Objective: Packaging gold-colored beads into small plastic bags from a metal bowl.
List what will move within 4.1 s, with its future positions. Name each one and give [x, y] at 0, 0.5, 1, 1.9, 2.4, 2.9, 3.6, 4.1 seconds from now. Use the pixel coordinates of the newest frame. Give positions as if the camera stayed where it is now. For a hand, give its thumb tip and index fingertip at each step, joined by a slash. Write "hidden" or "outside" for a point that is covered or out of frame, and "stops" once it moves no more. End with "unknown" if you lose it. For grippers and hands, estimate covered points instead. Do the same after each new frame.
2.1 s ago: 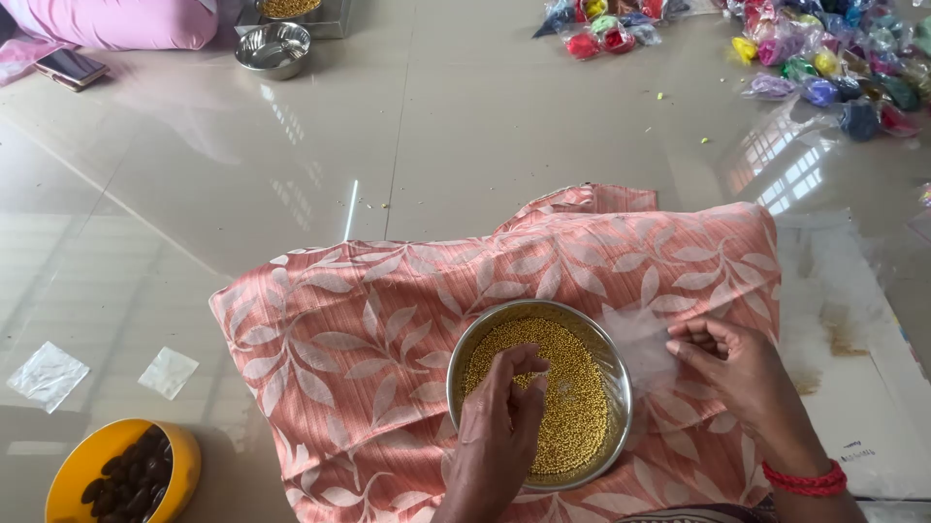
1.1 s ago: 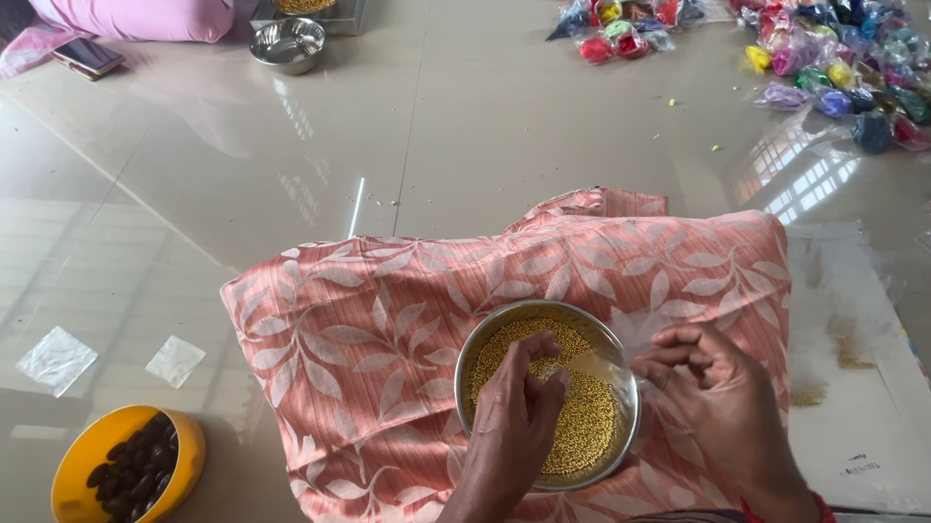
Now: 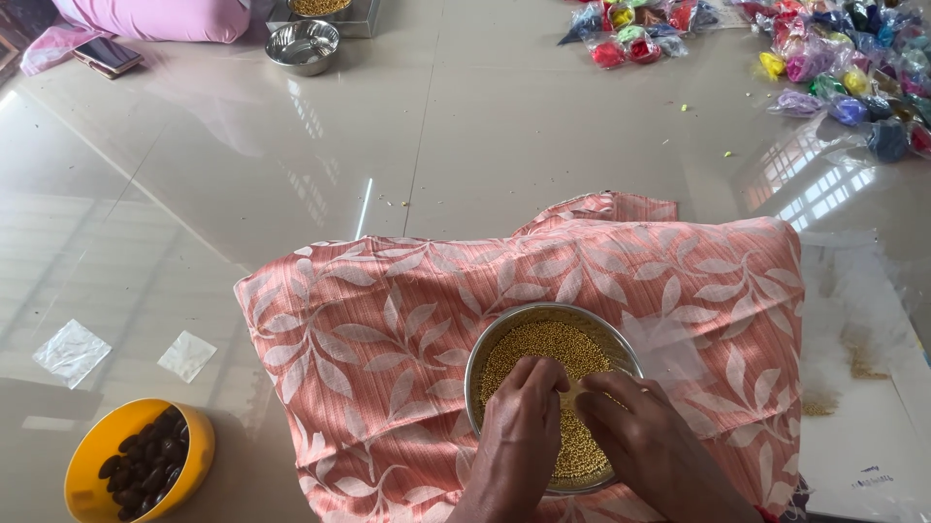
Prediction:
small clear plastic bag: [573, 395] [554, 391] [534, 389] [568, 392] [567, 389] [572, 395] [827, 422] hidden
left hand: [556, 388]/[560, 386] [528, 382]/[542, 367] [508, 383]/[517, 366] [549, 401]/[563, 385] [547, 396]/[557, 372] [555, 389]/[566, 372] stops
right hand: [587, 428]/[582, 400] [588, 398]/[583, 372] [556, 457]/[541, 442] [602, 387]/[575, 376] [598, 379]/[595, 371] [577, 434]/[569, 397] [846, 414]/[844, 401] [793, 411]/[800, 397]

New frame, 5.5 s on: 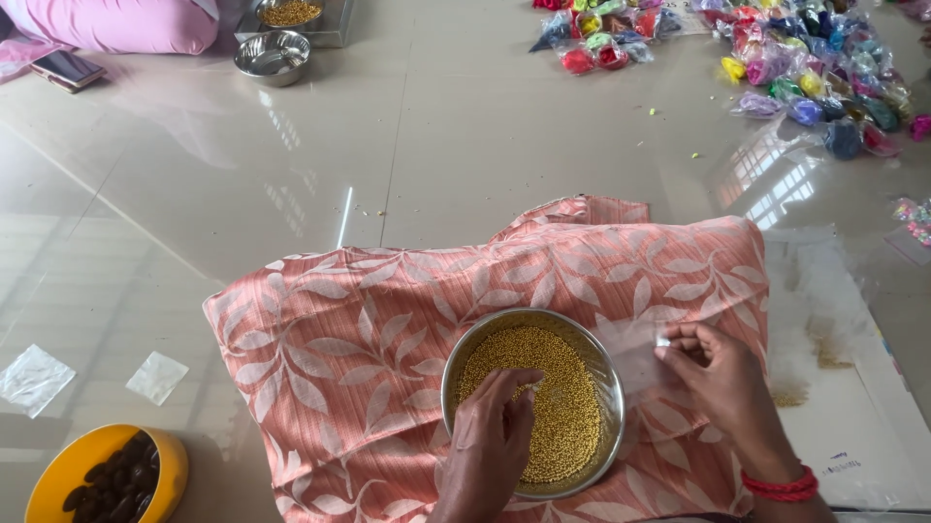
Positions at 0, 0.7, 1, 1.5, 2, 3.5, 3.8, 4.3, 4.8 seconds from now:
small clear plastic bag: [637, 346] [627, 342] [567, 365] [550, 380] [543, 383] [542, 394] [536, 388] [533, 391] [542, 396]
left hand: [528, 398]/[539, 378] [536, 391]/[532, 363] [534, 382]/[522, 344] [524, 387]/[527, 359] [520, 383]/[523, 369] [528, 388]/[534, 380] [517, 383]/[523, 382] [520, 393]/[513, 388] [519, 403]/[525, 389]
right hand: [661, 354]/[665, 338] [660, 353]/[665, 327] [610, 369]/[614, 346] [585, 391]/[589, 366] [573, 398]/[575, 371] [557, 411]/[559, 376] [552, 425]/[544, 404] [563, 439]/[540, 411] [557, 447]/[532, 417]

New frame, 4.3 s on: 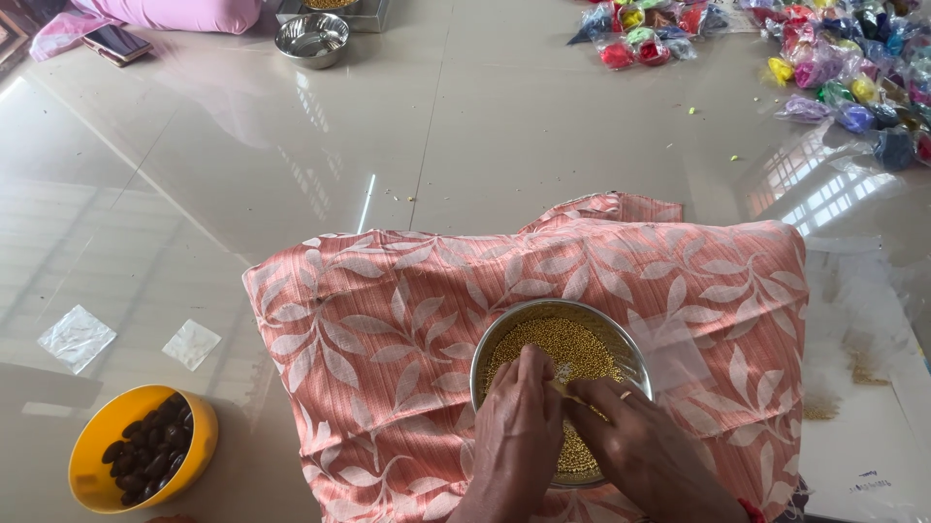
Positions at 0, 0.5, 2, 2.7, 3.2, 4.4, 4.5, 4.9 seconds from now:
small clear plastic bag: [561, 381] [570, 386] [565, 387] [572, 393] [553, 387] [564, 395] [567, 394] [578, 394]
left hand: [549, 382]/[543, 376] [547, 392]/[554, 378] [548, 396]/[551, 382] [548, 405]/[559, 368] [521, 386]/[528, 370] [527, 413]/[543, 380] [535, 414]/[549, 378] [557, 417]/[566, 383]
right hand: [589, 430]/[567, 401] [582, 438]/[558, 407] [579, 431]/[568, 409] [575, 431]/[556, 400] [594, 396]/[589, 373] [622, 379]/[597, 372] [623, 387]/[592, 378] [603, 399]/[578, 387]

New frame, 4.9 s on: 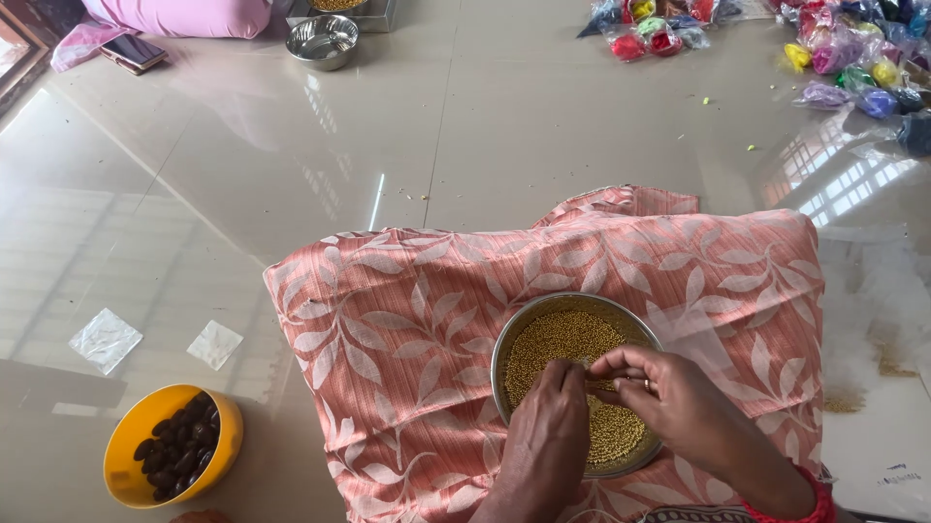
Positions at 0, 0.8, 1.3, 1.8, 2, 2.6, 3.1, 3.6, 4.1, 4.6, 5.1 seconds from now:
small clear plastic bag: [592, 384] [595, 378] [677, 348] [791, 422] hidden hidden hidden hidden hidden hidden hidden
small clear plastic bag: hidden hidden hidden hidden hidden hidden [692, 320] [687, 315] [607, 365] [598, 380] [588, 368]
left hand: [571, 406]/[579, 373] [572, 370]/[580, 352] [587, 358]/[583, 336] [583, 364]/[588, 345] [585, 364]/[590, 344] [550, 360]/[550, 335] [557, 373]/[561, 345] [590, 366]/[581, 342] [611, 372]/[604, 331] [583, 364]/[584, 363] [604, 379]/[586, 348]
right hand: [617, 388]/[591, 376] [612, 408]/[602, 352] [697, 376]/[681, 356] [824, 432]/[805, 417] [791, 411]/[787, 402] [834, 311]/[841, 304] [718, 335]/[724, 320] [735, 322]/[734, 301] [628, 364]/[638, 335] [618, 377]/[610, 357] [606, 391]/[614, 354]

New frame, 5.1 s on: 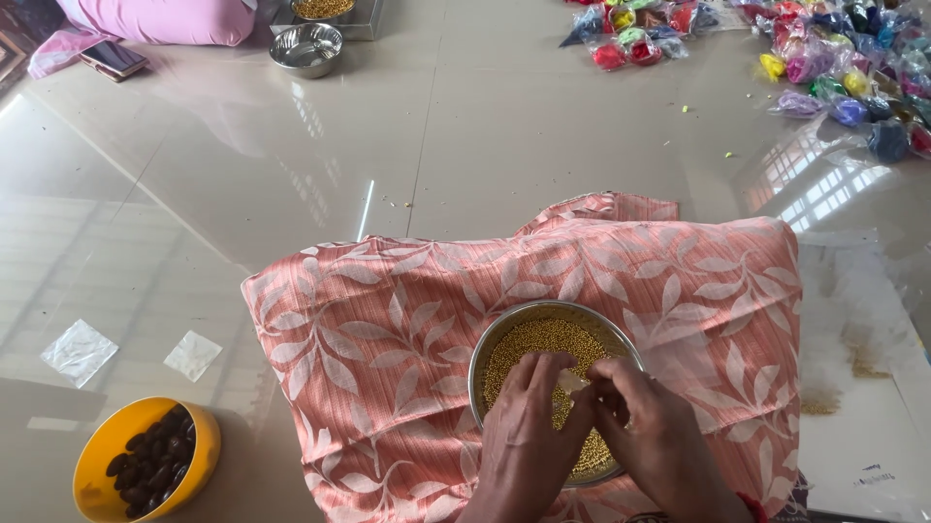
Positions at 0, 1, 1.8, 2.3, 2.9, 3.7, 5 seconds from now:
small clear plastic bag: [572, 384] [548, 388] [561, 388] [571, 393] [567, 386] [674, 370] hidden
left hand: [587, 395]/[569, 364] [527, 390]/[534, 366] [526, 406]/[545, 376] [552, 405]/[559, 390] [545, 389]/[555, 369] [582, 379]/[588, 360] [548, 382]/[551, 363]
right hand: [590, 407]/[597, 370] [584, 363]/[559, 339] [606, 372]/[585, 365] [600, 393]/[582, 365] [604, 376]/[600, 355] [722, 388]/[701, 376] [778, 417]/[811, 391]

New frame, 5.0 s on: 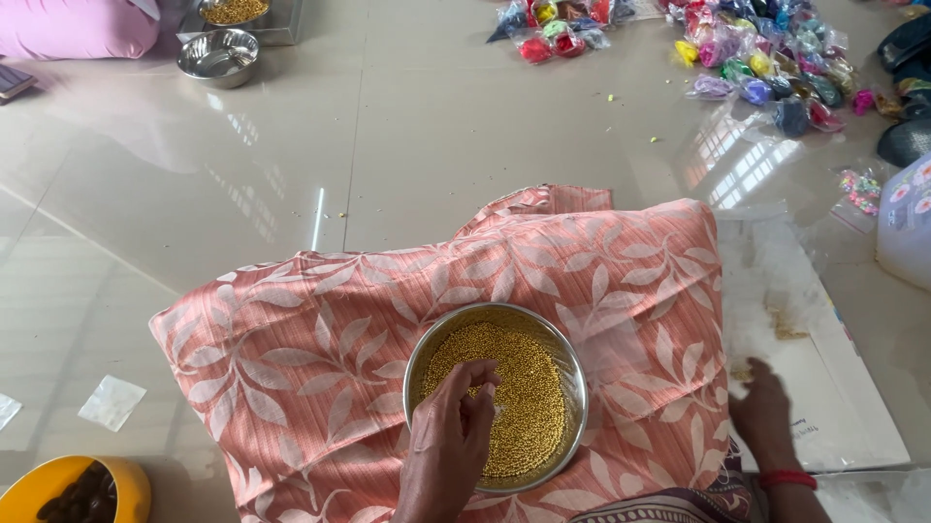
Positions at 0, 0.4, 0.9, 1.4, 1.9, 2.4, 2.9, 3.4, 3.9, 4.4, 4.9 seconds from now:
small clear plastic bag: hidden [615, 348] [632, 328] [626, 320] [527, 363] [510, 384] [510, 387] [519, 384] [517, 386] [515, 382] [523, 398]
left hand: [490, 391]/[493, 370] [526, 425]/[527, 407] [521, 426]/[523, 411] [519, 418]/[524, 403] [519, 387]/[496, 347] [504, 387]/[506, 387] [507, 395]/[503, 390] [521, 400]/[516, 398] [510, 396]/[505, 378] [533, 424]/[540, 396] [527, 435]/[524, 417]
right hand: [724, 388]/[750, 359] [643, 347]/[650, 320] [667, 336]/[661, 321] [662, 321]/[665, 302] [554, 369]/[561, 341] [525, 410]/[523, 373] [536, 395]/[516, 385] [530, 400]/[525, 380] [521, 413]/[521, 370] [534, 399]/[539, 362] [536, 396]/[536, 359]

